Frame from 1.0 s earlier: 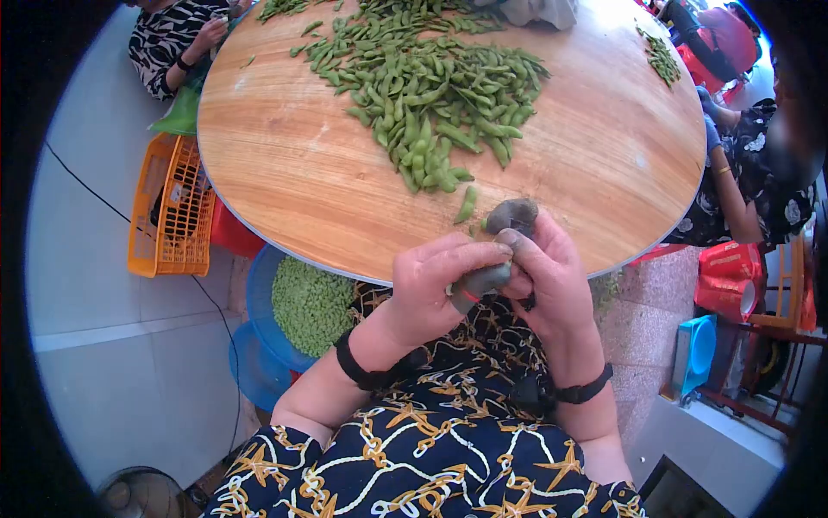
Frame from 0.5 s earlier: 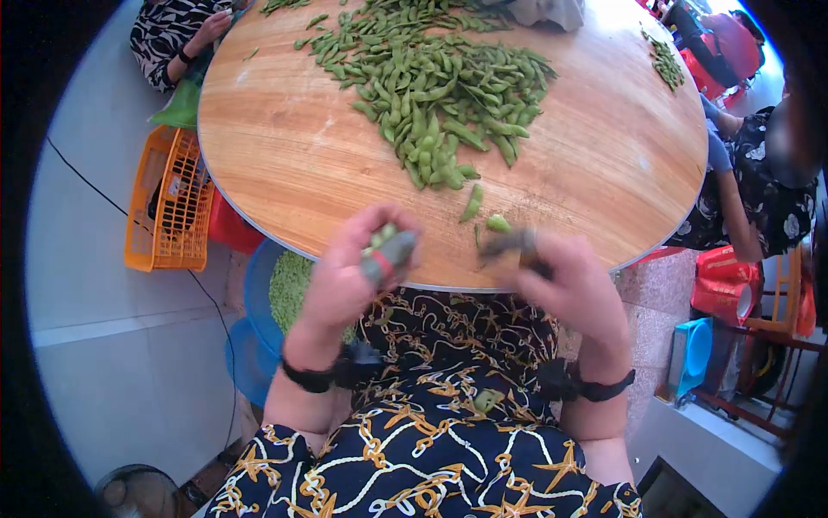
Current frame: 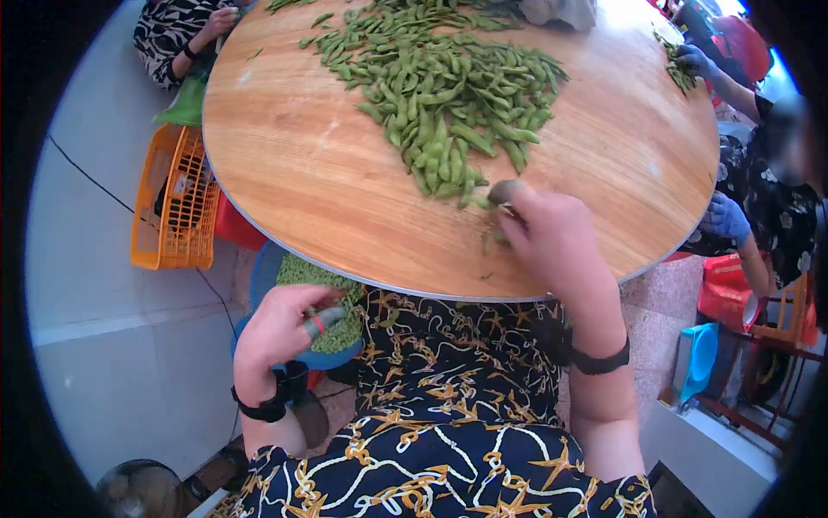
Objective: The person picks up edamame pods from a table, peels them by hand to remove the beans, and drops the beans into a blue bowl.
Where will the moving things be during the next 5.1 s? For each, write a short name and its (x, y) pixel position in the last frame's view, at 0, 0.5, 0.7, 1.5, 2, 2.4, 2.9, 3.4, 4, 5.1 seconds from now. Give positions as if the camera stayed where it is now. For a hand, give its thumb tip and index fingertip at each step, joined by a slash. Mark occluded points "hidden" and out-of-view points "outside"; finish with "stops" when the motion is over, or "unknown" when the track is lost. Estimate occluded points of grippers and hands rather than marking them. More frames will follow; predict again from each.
small dark-handled knife: (534, 287) (525, 291) (531, 293) (497, 273) (512, 249) (523, 229) (499, 308) hidden hidden hidden
green edamame pod: (476, 201) (496, 254) (501, 254) (440, 253) (400, 246) hidden hidden hidden hidden hidden
green edamame pod: hidden hidden hidden hidden hidden (483, 195) (458, 258) (466, 238) (489, 234) (482, 350)
left hand: (335, 318)/(338, 291) (485, 238)/(486, 225) (485, 240)/(484, 227) (455, 271)/(457, 252) (383, 241)/(397, 221) (461, 287)/(474, 254) (452, 246)/(455, 233) (482, 249)/(477, 236) (482, 227)/(489, 193) (399, 245)/(400, 227)
right hand: (502, 213)/(509, 203) (512, 260)/(504, 286) (524, 262)/(513, 293) (473, 266)/(478, 273) (473, 202)/(493, 204) (497, 214)/(500, 217) (486, 278)/(481, 304) (487, 270)/(490, 284) (520, 216)/(512, 226) (486, 316)/(475, 308)

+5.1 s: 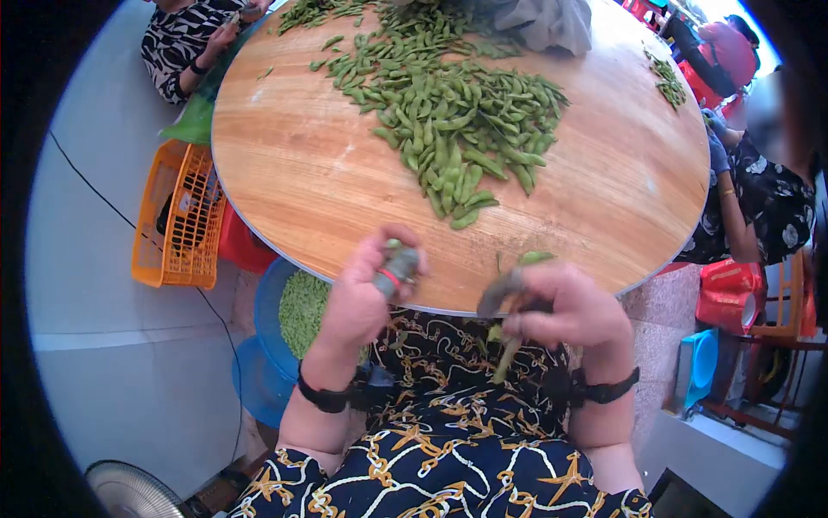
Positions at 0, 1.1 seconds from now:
left hand: (423, 262)/(424, 245) (495, 253)/(488, 245)
right hand: (510, 324)/(499, 318) (527, 270)/(517, 298)

